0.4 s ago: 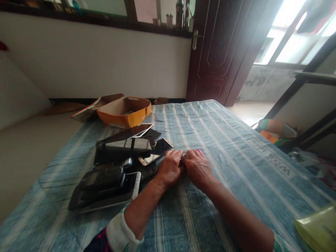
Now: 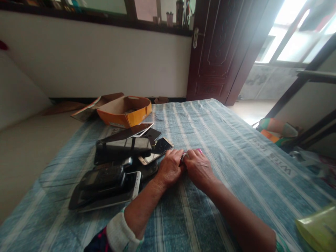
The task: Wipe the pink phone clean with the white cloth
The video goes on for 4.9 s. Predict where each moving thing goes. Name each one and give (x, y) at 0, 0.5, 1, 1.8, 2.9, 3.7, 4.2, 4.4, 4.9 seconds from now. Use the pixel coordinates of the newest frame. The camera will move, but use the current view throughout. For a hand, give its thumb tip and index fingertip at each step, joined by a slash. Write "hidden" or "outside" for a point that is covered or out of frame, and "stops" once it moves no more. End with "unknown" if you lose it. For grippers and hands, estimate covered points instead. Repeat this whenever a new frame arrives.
pink phone: (184, 157) (184, 157) (187, 159) (188, 159) (187, 160) (188, 158) (188, 158) (184, 158) (193, 155)
white cloth: (183, 155) (184, 156) (191, 155) (201, 155) (193, 154) (196, 155) (193, 153) (186, 154) (181, 154)
left hand: (185, 163)/(185, 157) (185, 163)/(185, 158) (187, 165)/(185, 158) (185, 166)/(185, 157) (186, 165)/(185, 159) (185, 165)/(185, 159) (185, 165)/(185, 153) (184, 163)/(181, 145) (183, 164)/(179, 143)
right hand: (186, 163)/(185, 162) (186, 163)/(184, 162) (198, 160)/(188, 159) (200, 154)/(198, 148) (198, 154)/(191, 152) (200, 158)/(194, 159) (196, 157)/(192, 159) (190, 160)/(186, 161) (183, 163)/(181, 164)

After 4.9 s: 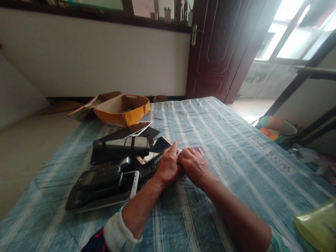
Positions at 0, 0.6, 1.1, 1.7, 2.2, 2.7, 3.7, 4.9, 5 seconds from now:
pink phone: (191, 153) (186, 156) (184, 157) (187, 154) (188, 154) (189, 154) (188, 155) (183, 160) (184, 159)
white cloth: (179, 153) (193, 149) (188, 153) (186, 156) (183, 157) (185, 160) (198, 151) (185, 150) (187, 150)
left hand: (181, 163)/(177, 142) (182, 163)/(179, 144) (183, 163)/(178, 144) (181, 163)/(179, 144) (181, 163)/(180, 145) (180, 165)/(180, 146) (183, 158)/(180, 148) (186, 161)/(180, 156) (185, 162)/(180, 157)
right hand: (181, 162)/(180, 163) (194, 155)/(191, 155) (190, 159)/(187, 159) (189, 163)/(187, 164) (186, 164)/(184, 166) (188, 166)/(186, 169) (202, 155)/(195, 154) (186, 156)/(184, 156) (188, 156)/(187, 157)

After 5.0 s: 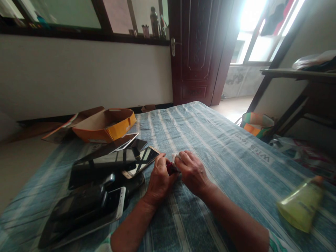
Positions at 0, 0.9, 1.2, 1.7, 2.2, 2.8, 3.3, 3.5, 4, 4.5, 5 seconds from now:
pink phone: (173, 167) (176, 168) (179, 165) (176, 169) (178, 167) (180, 166) (179, 167) (181, 164) (180, 166) (178, 168) (182, 165)
white cloth: (175, 157) (183, 159) (171, 165) (180, 159) (186, 157) (185, 156) (183, 157) (192, 153) (185, 157) (189, 155) (193, 153)
left hand: (175, 170)/(169, 166) (178, 170)/(173, 167) (175, 170)/(174, 164) (179, 169)/(174, 166) (179, 169)/(174, 165) (175, 163)/(176, 166) stops
right hand: (177, 163)/(176, 165) (184, 160)/(183, 164) (171, 171)/(172, 171) (182, 162)/(180, 164) (187, 158)/(186, 162) (187, 159)/(186, 164) (184, 161)/(184, 165) (193, 155)/(191, 161) (186, 160)/(186, 165) (183, 163)/(183, 168) (195, 155)/(192, 161)

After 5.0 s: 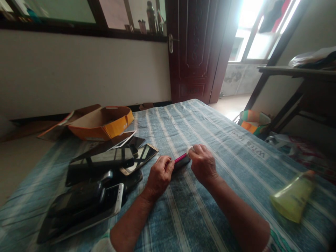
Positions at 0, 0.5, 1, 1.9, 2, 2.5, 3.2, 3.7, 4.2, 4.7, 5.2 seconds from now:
pink phone: (179, 162) (178, 163) (174, 165) (178, 165) (178, 165) (172, 170) (169, 172) (174, 169) (174, 168) (178, 163) (184, 154)
white cloth: (190, 150) (184, 153) (178, 157) (185, 153) (186, 153) (181, 160) (172, 165) (185, 156) (183, 155) (190, 153) (190, 153)
left hand: (173, 161)/(173, 164) (173, 161)/(173, 163) (173, 161)/(174, 164) (175, 162)/(175, 165) (175, 163)/(175, 165) (171, 176)/(174, 170) (170, 173)/(173, 173) (171, 173)/(174, 170) (171, 173)/(174, 171) (174, 169)/(174, 168) (183, 155)/(184, 161)
right hand: (192, 152)/(189, 158) (185, 156)/(184, 161) (178, 160)/(178, 165) (187, 157)/(185, 161) (189, 156)/(186, 161) (183, 162)/(181, 167) (174, 168)/(173, 172) (186, 157)/(184, 162) (185, 158)/(183, 162) (195, 155)/(186, 154) (194, 155)/(188, 159)

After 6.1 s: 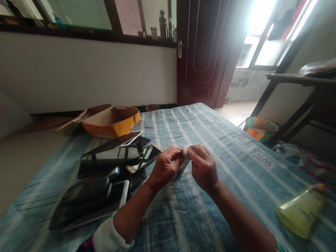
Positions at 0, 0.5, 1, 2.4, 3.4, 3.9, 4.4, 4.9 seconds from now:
pink phone: (182, 160) (175, 164) (174, 158) (174, 159) (176, 157) (175, 156) (174, 156) (174, 159)
white cloth: (186, 153) (184, 156) (180, 150) (179, 150) (189, 143) (183, 149) (180, 148) (177, 148)
left hand: (185, 157)/(188, 156) (176, 166)/(177, 162) (176, 157)/(179, 154) (175, 157)/(177, 156) stops
right hand: (194, 156)/(183, 153) (190, 158)/(180, 159) (182, 155)/(175, 153) (179, 155)/(175, 152) (196, 148)/(187, 145) (187, 151)/(181, 149) (184, 152)/(178, 151) (181, 153)/(175, 153)

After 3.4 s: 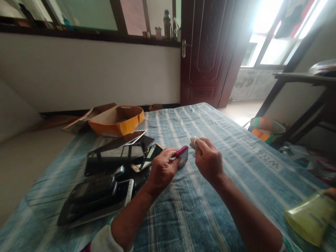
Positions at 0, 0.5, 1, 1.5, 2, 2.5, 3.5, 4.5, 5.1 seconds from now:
white cloth: (194, 143) (187, 148) (184, 148) (182, 148) (187, 147) (185, 154) (184, 156) (185, 155) (182, 153)
left hand: (180, 157)/(182, 155) (179, 158)/(182, 155) (179, 158)/(182, 155) (180, 159)/(182, 156) (179, 158)/(182, 155) (178, 157)/(180, 154) (178, 157)/(180, 155) (178, 158)/(180, 155) (176, 164)/(177, 157)
right hand: (201, 148)/(192, 144) (192, 151)/(186, 149) (189, 152)/(182, 150) (186, 153)/(180, 152) (194, 150)/(185, 148) (192, 157)/(185, 158) (191, 158)/(187, 161) (193, 158)/(185, 157) (189, 159)/(182, 158)

